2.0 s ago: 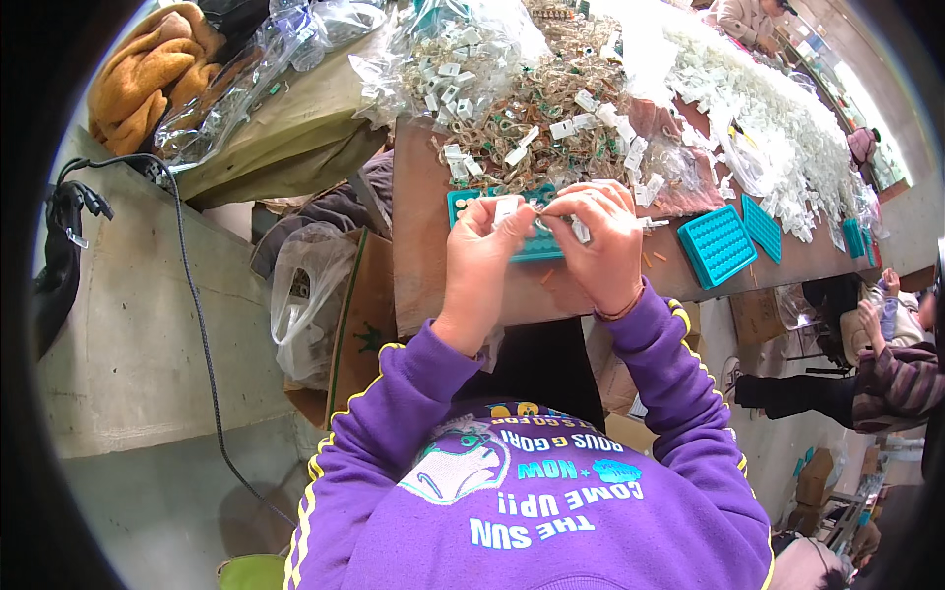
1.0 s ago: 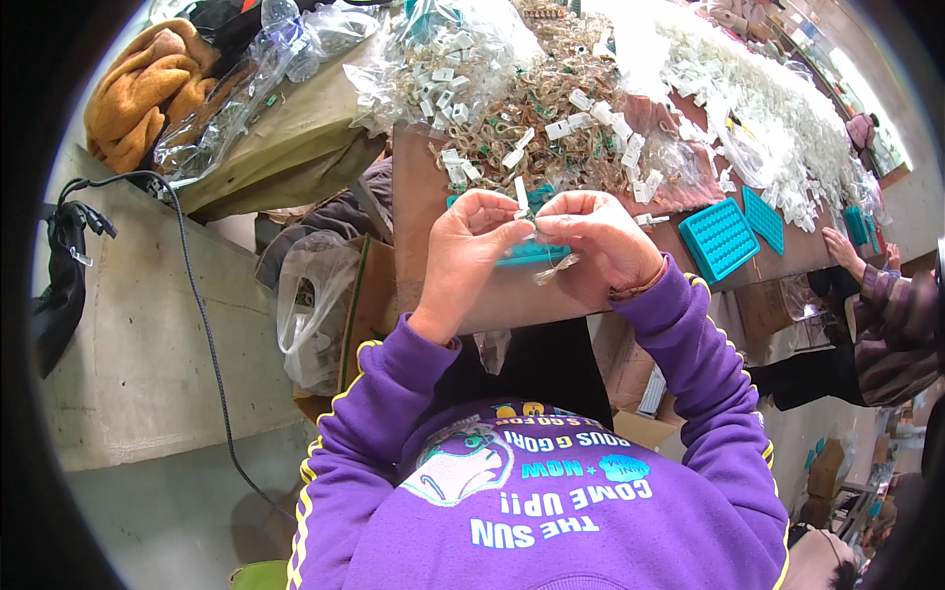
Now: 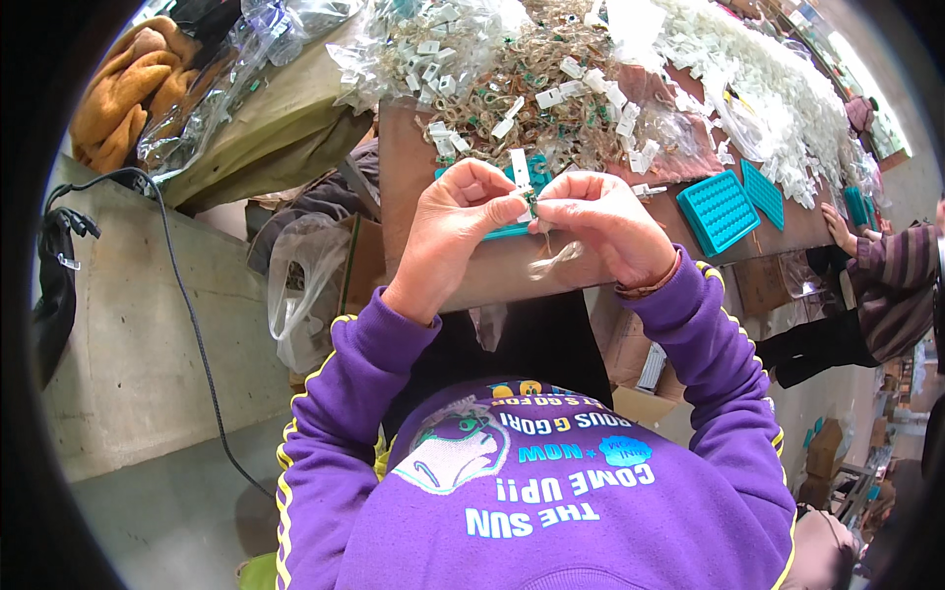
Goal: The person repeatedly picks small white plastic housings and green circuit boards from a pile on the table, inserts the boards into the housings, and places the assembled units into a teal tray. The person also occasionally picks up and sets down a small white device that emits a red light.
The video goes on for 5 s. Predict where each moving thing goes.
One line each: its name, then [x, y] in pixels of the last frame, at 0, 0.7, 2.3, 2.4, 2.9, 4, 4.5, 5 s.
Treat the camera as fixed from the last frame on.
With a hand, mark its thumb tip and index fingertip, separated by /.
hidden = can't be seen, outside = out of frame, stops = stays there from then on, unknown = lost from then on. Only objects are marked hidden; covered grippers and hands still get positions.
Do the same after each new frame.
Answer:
small white hinged plastic housing: [523, 184] [518, 184] [462, 204] [465, 204] [468, 203] [481, 206] stops
green circuit board with coiled LED wire: [530, 199] [524, 202] [467, 218] [471, 218] [472, 218] stops
left hand: [521, 203]/[508, 189] [518, 200]/[507, 195] [448, 213]/[452, 211] [447, 215]/[453, 210] [448, 216]/[456, 209] [461, 218]/[469, 211] [459, 214]/[468, 209] [455, 213]/[464, 205]
right hand: [550, 207]/[540, 212] [530, 206]/[537, 214] [518, 196]/[521, 187] [522, 194]/[523, 186] [542, 233]/[524, 218] [499, 216]/[494, 202] [489, 223]/[478, 205] [511, 223]/[515, 215]

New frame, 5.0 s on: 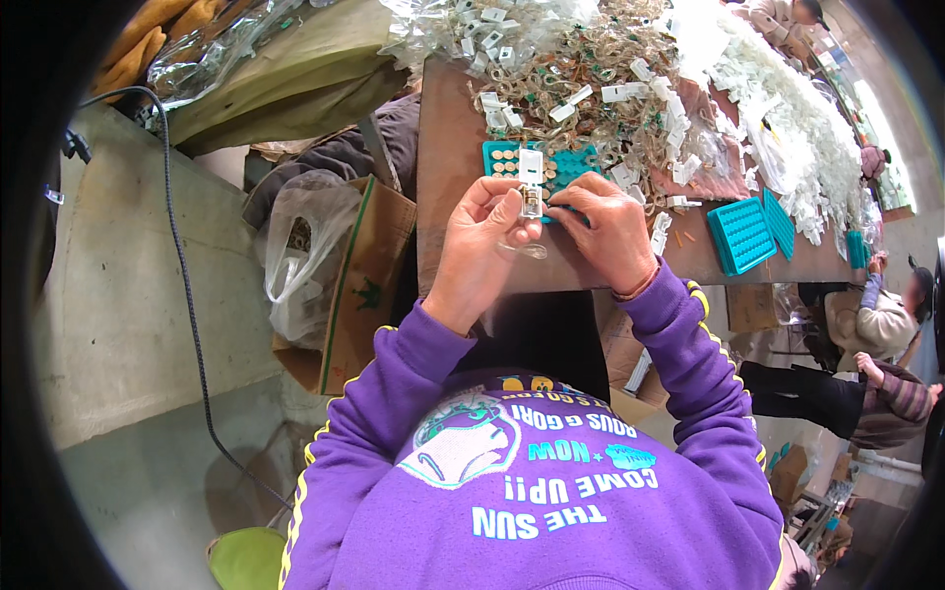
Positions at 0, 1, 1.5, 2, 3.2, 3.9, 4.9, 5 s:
small white hinged plastic housing: [530, 183] [527, 185] [558, 202] [571, 213] [571, 221] [571, 218] [563, 204] [566, 204]
green circuit board with coiled LED wire: [530, 199] [526, 208] [555, 215] [562, 217] hidden hidden hidden hidden
left hand: [507, 190]/[515, 183] [508, 195]/[515, 188] [533, 201]/[551, 193] [544, 201]/[562, 200] [556, 222]/[564, 207] [546, 205]/[559, 198] [533, 196]/[552, 189] [536, 196]/[553, 189]
right hand: [554, 211]/[559, 203] [554, 221]/[538, 197] [560, 193]/[559, 180] [576, 225]/[575, 197] [578, 235]/[574, 205] [585, 226]/[582, 187] [599, 192]/[611, 141] [599, 193]/[612, 146]

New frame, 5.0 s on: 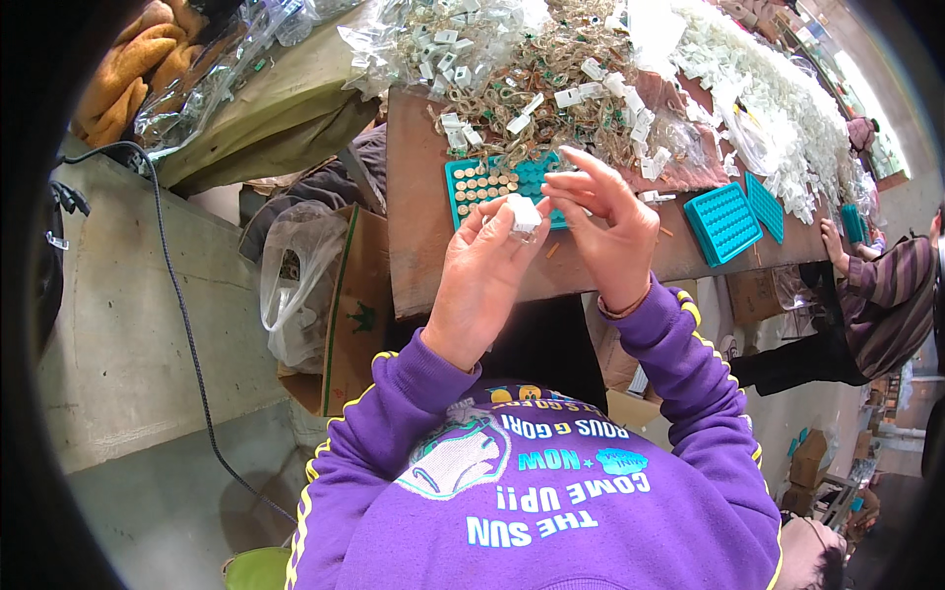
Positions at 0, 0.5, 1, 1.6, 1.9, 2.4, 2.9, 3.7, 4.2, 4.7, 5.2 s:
small white hinged plastic housing: [524, 214] [523, 219] [519, 227] [522, 231] [523, 232] [522, 235] [507, 231] [496, 224] [496, 229] [495, 230] [517, 247]
left hand: [493, 211]/[510, 202] [495, 214]/[507, 205] [496, 224]/[507, 213] [497, 227]/[508, 213] [497, 229]/[507, 213] [503, 230]/[514, 219] [481, 225]/[492, 210] [494, 229]/[501, 214] [485, 229]/[496, 208] [475, 217]/[485, 206] [505, 239]/[514, 235]
right hand: [559, 199]/[565, 150] [553, 209]/[550, 176] [564, 207]/[560, 206] [541, 215]/[539, 214] [537, 219]/[539, 213] [538, 230]/[542, 221] [519, 238]/[531, 224] [512, 229]/[522, 217] [509, 233]/[522, 223] [511, 232]/[524, 224] [535, 247]/[536, 244]

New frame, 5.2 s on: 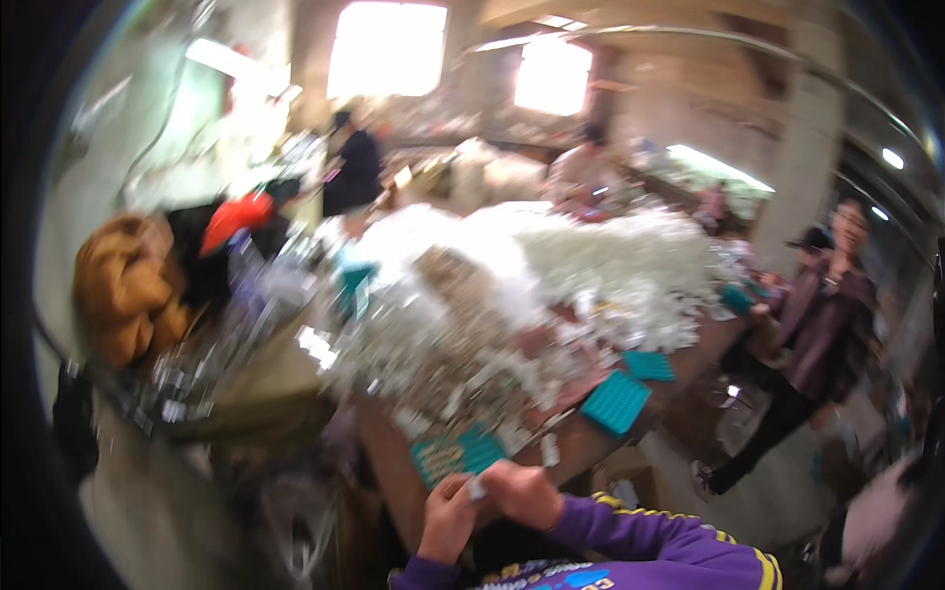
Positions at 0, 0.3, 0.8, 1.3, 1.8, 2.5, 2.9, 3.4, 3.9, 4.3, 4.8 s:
clear plastic bag of white housings: [376, 324] [376, 324] [376, 324] [383, 338] [385, 349] [372, 315] [376, 309] [377, 310] [378, 307] [367, 298] [368, 303]
left hand: [467, 484]/[472, 480] [481, 489]/[484, 483] [415, 400]/[407, 357] [376, 378]/[329, 359] [366, 371]/[347, 347] [332, 305]/[334, 300] [318, 288]/[325, 291] [326, 287]/[334, 290] [331, 289]/[336, 290] [303, 270]/[312, 277] [300, 270]/[312, 278]
right hand: [489, 483]/[488, 480] [502, 483]/[501, 477] [536, 477]/[534, 474] [477, 359]/[481, 353] [412, 330]/[431, 315] [390, 306]/[392, 284] [391, 288]/[391, 274] [408, 299]/[410, 295] [433, 297]/[421, 289] [418, 251]/[419, 255] [381, 255]/[380, 246]

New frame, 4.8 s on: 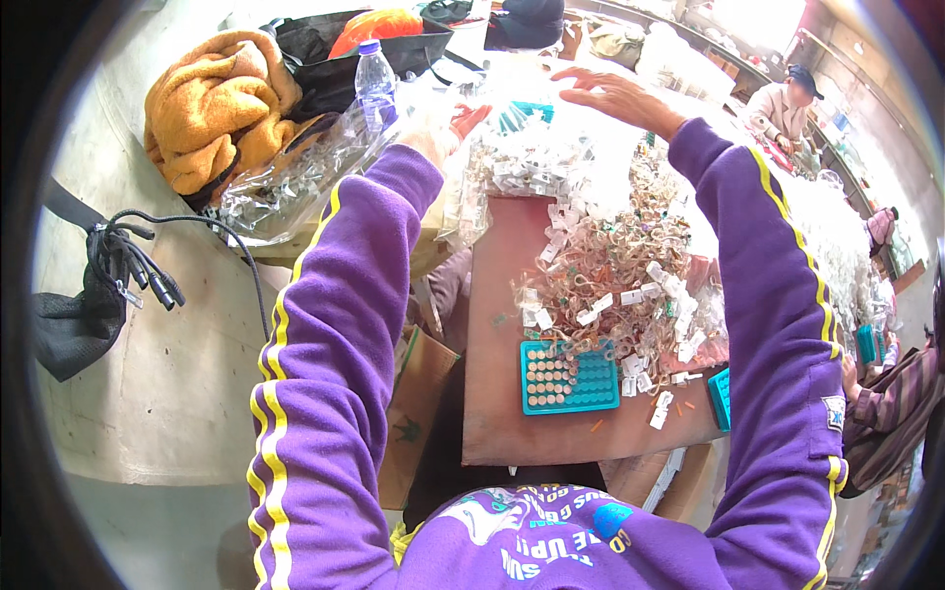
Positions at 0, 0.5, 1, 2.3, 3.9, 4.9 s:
clear plastic bag of white housings: [524, 150] [525, 155] [524, 168] [535, 151] [559, 210] [552, 165]
left hand: [446, 94]/[461, 105] [453, 94]/[463, 105] [458, 137]/[464, 137] [454, 89]/[456, 94] [580, 394]/[576, 378] [503, 183]/[502, 186]
right hand: [561, 101]/[561, 90] [569, 106]/[565, 104] [611, 185]/[607, 179] [625, 120]/[618, 125] [577, 406]/[584, 382] [630, 397]/[635, 390]

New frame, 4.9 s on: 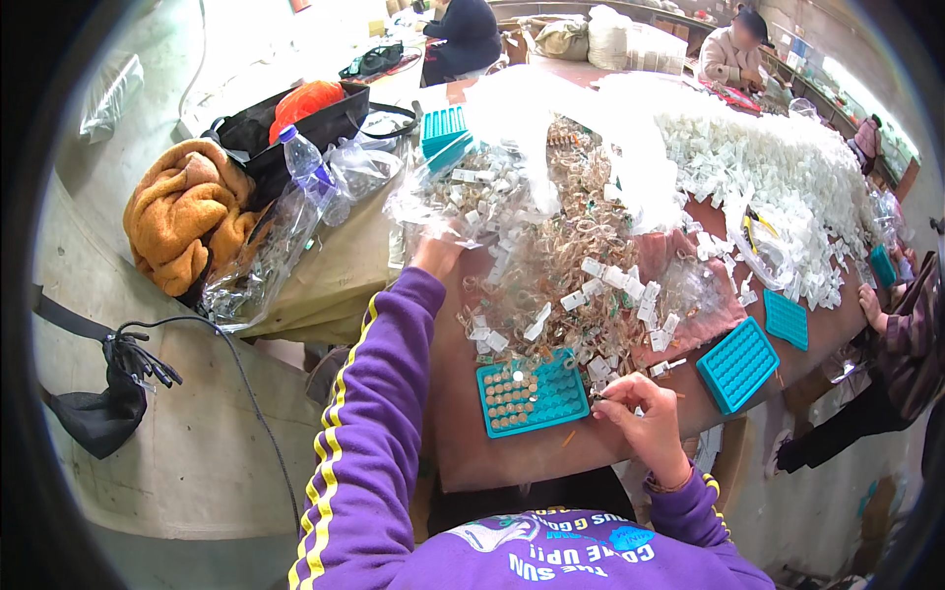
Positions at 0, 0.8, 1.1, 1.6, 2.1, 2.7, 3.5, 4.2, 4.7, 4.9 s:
clear plastic bag of white housings: [480, 189] [475, 221] stops
small white hinged plastic housing: hidden [482, 322] [494, 332] [506, 301] [556, 383] [547, 391] [552, 397] [558, 401] [571, 417] [575, 427]
green circuit board with coiled LED wire: [596, 397] [597, 417] [601, 422] [592, 403] [584, 398] [568, 411] [570, 419] [572, 424] [573, 436] [575, 448]
left hand: [449, 218]/[450, 220] [469, 306]/[474, 291] [492, 342]/[499, 326] [500, 309]/[504, 291] [567, 404]/[559, 354] [552, 414]/[538, 401] [556, 419]/[548, 409] [559, 428]/[551, 412] [570, 443]/[561, 429] [570, 452]/[561, 435]
right hand: [597, 404]/[602, 395] [601, 425]/[602, 420] [604, 431]/[607, 424] [602, 401]/[597, 393] [597, 394]/[583, 389] [576, 410]/[568, 413] [582, 417]/[574, 418] [581, 427]/[577, 427] [580, 444]/[584, 437] [573, 447]/[579, 432]

